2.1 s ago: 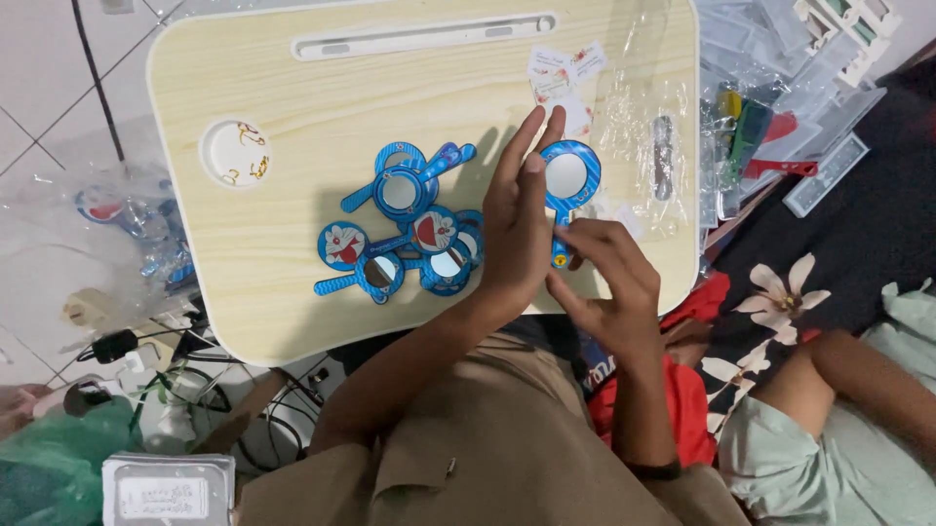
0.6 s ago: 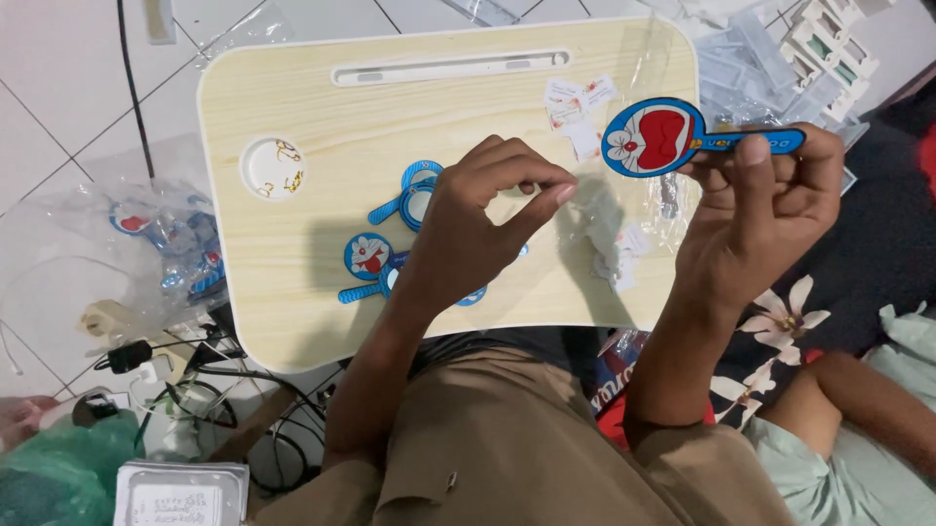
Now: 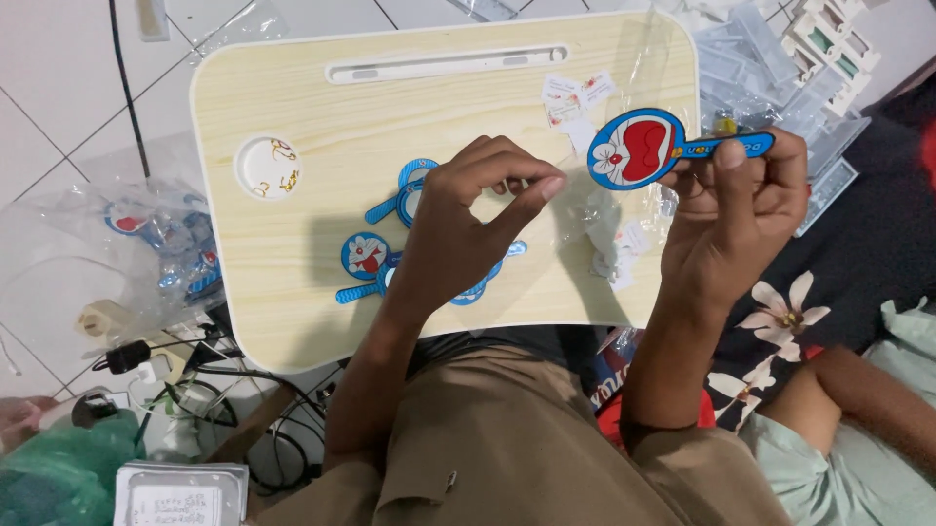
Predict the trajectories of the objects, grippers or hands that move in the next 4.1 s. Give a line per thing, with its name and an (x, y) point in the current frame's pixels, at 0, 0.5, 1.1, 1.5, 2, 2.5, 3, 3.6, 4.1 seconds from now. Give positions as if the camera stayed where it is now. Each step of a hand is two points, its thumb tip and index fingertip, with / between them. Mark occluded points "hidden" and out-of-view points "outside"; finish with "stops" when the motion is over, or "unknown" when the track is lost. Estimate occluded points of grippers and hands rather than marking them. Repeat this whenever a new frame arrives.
blue Doraemon hand mirror in clear plastic sleeve: (665, 148) (602, 176) (547, 208) (541, 200) (610, 174) (599, 169) (559, 194) (525, 208) (549, 183)
left hand: (557, 195)/(557, 190) (564, 201)/(551, 177) (552, 177)/(545, 168) (507, 200)/(508, 186) (512, 195)/(505, 160) (521, 218)/(505, 144) (445, 255)/(424, 203) (516, 231)/(524, 211) (520, 228)/(515, 237)
right hand: (737, 152)/(752, 143) (649, 161)/(715, 136) (598, 164)/(602, 158) (569, 185)/(599, 156) (659, 164)/(710, 150) (675, 154)/(691, 147) (647, 211)/(656, 197) (643, 153)/(667, 104) (578, 161)/(580, 152)

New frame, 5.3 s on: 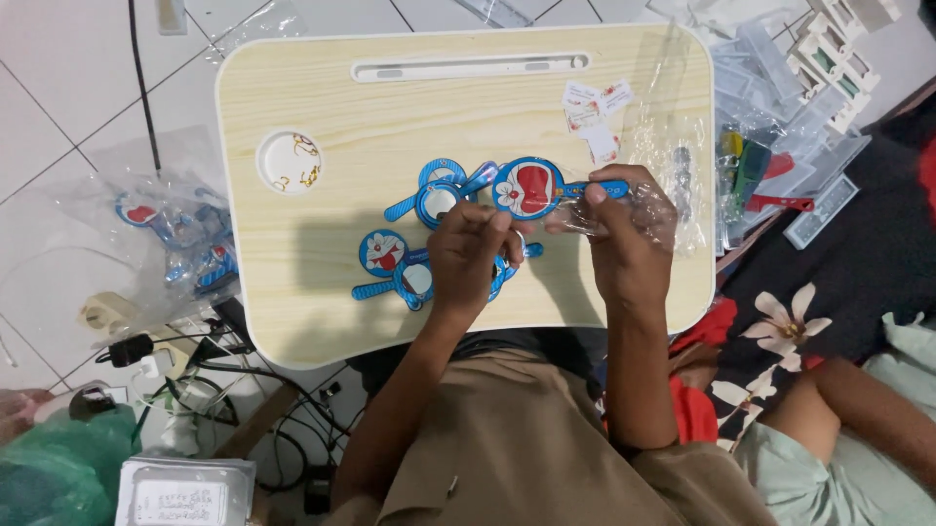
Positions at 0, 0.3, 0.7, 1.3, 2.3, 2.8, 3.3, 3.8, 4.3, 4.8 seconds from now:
blue Doraemon hand mirror in clear plastic sleeve: (553, 190) (550, 188) (547, 194) (534, 212) (525, 218) (510, 265) (474, 300) (320, 324) (309, 297) (356, 272)
left hand: (498, 213)/(502, 224) (501, 218)/(501, 229) (504, 221)/(505, 224) (515, 232)/(520, 227) (500, 228)/(505, 208) (518, 277)/(519, 258) (471, 280)/(480, 284) (294, 305)/(293, 302) (285, 274)/(280, 256) (340, 241)/(345, 232)
right hand: (596, 188)/(596, 183) (592, 189)/(594, 182) (579, 199)/(586, 199) (601, 188)/(593, 181) (565, 196)/(562, 197) (533, 239)/(537, 206) (529, 247)/(511, 232) (309, 181)/(297, 175) (294, 182)/(298, 173) (368, 173)/(371, 170)

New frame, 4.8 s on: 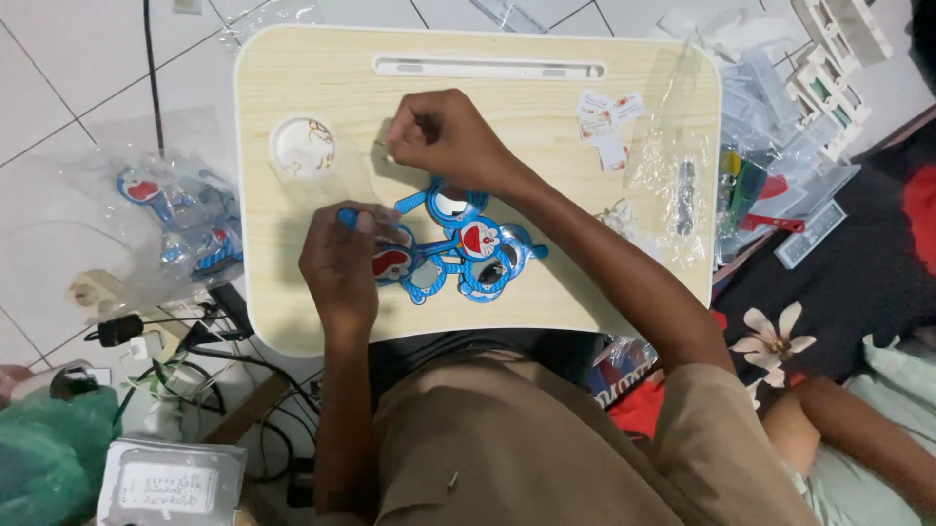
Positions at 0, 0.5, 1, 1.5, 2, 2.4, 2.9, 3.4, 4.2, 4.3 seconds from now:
blue Doraemon hand mirror in clear plastic sleeve: (377, 251) (439, 261) (511, 305) (498, 346) (512, 340) (512, 335) hidden hidden hidden hidden
gold twist tie: (383, 143) (548, 179) (561, 195) (575, 213) stops
left hand: (364, 219)/(369, 210) (430, 222)/(440, 207) (526, 262)/(538, 257) (532, 337)/(538, 345) (545, 302)/(554, 284) (547, 309)/(553, 297) (549, 310)/(549, 311) (536, 311)/(540, 312) (513, 305)/(522, 302) (509, 302)/(520, 296)
right hand: (392, 154)/(395, 151) (552, 182)/(554, 180) (577, 213)/(578, 205) (556, 305)/(554, 304) (565, 293)/(565, 296) (566, 299)/(554, 292) (550, 304)/(547, 294) (549, 307)/(545, 300) (587, 242)/(583, 229) (587, 225)/(588, 212)

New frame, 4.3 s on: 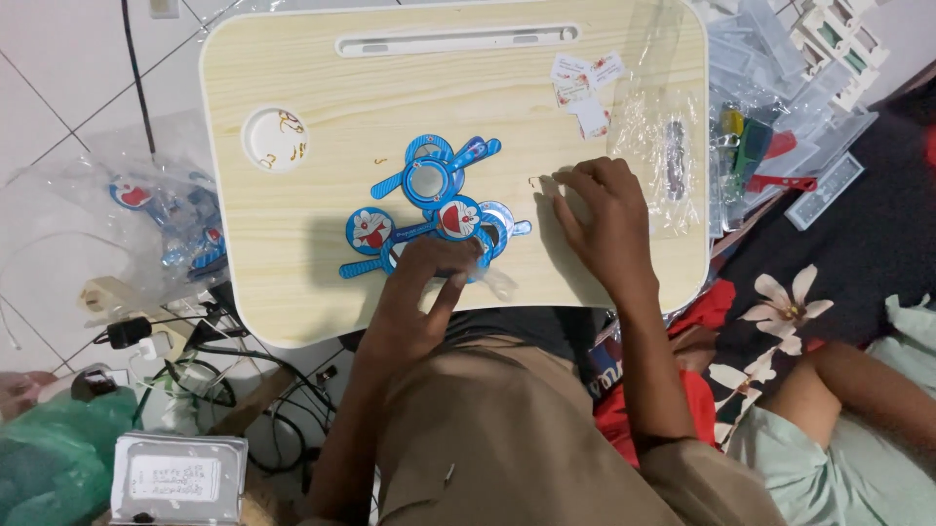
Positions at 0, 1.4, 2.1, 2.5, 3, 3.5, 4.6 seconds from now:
gold twist tie: (534, 180) (488, 222) hidden hidden hidden hidden (490, 254)
left hand: (467, 274)/(477, 267) (478, 271)/(478, 262) (491, 260)/(478, 235) (492, 256)/(491, 246) (494, 247)/(491, 241) (494, 249)/(488, 233) (501, 262)/(483, 248)
right hand: (557, 194)/(557, 180) (493, 236)/(510, 218) (507, 255)/(514, 221) (506, 255)/(503, 232) (497, 248)/(500, 238) (493, 245)/(499, 241) (496, 231)/(511, 248)

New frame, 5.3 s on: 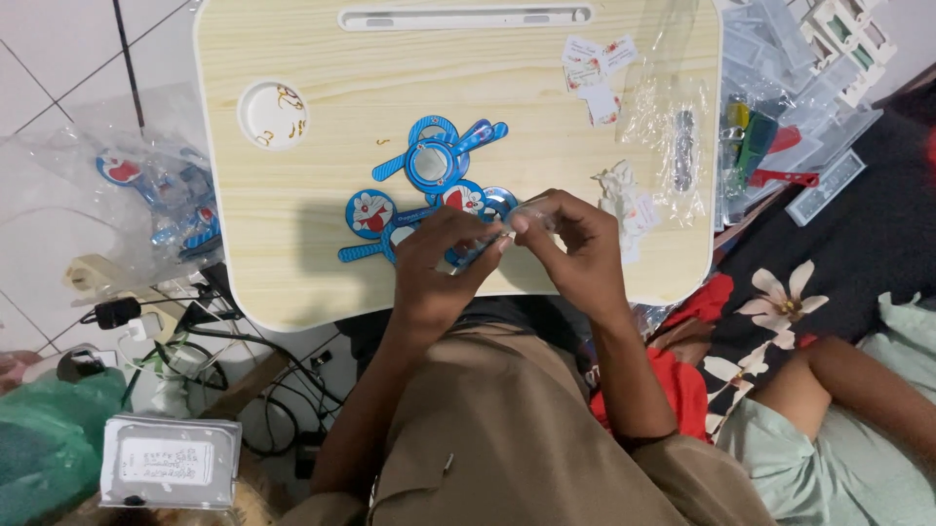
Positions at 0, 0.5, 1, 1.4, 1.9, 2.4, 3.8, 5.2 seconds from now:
blue Doraemon hand mirror in clear plastic sleeve: (468, 259) (527, 278) (540, 295) (538, 304) (521, 302) hidden (467, 256) (507, 246)
left hand: (504, 241)/(500, 225) (497, 251)/(496, 237) (503, 248)/(505, 241) (498, 252)/(498, 255) (512, 271)/(504, 255) (477, 237)/(483, 255) (494, 239)/(497, 237) (492, 232)/(494, 232)
right hand: (513, 220)/(518, 226) (504, 235)/(503, 228) (508, 232)/(506, 233) (513, 229)/(509, 241) (520, 228)/(507, 234) (510, 261)/(497, 245) (505, 228)/(495, 220) (503, 213)/(497, 223)

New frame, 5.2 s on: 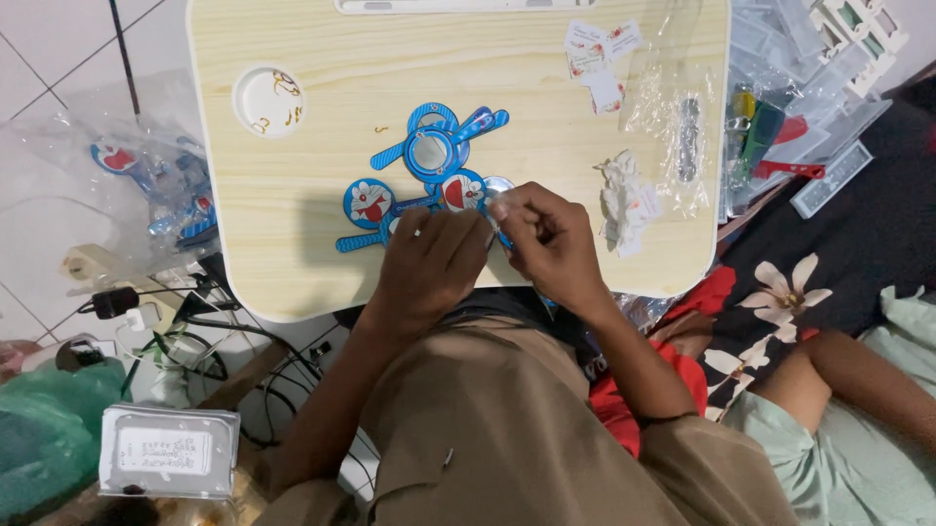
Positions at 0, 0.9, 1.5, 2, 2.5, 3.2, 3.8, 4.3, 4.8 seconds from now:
blue Doraemon hand mirror in clear plastic sleeve: (505, 240) (500, 239) (473, 244) (469, 235) (477, 239) (482, 225) (488, 237) (497, 217) (505, 185)
gold twist tie: hidden hidden hidden (489, 210) hidden hidden hidden (516, 151) hidden
left hand: (489, 226)/(492, 226) (485, 239)/(492, 225) (490, 217)/(497, 216) (493, 217)/(498, 193) (493, 215)/(495, 217) (496, 209)/(500, 199) (498, 205)/(501, 184) (484, 193)/(493, 204) (474, 197)/(486, 210)
right hand: (501, 206)/(494, 216) (500, 204)/(491, 214) (511, 199)/(501, 194) (516, 176)/(507, 185) (508, 195)/(499, 194) (512, 168)/(509, 179) (513, 194)/(513, 188) (517, 202)/(516, 198) (552, 192)/(558, 171)

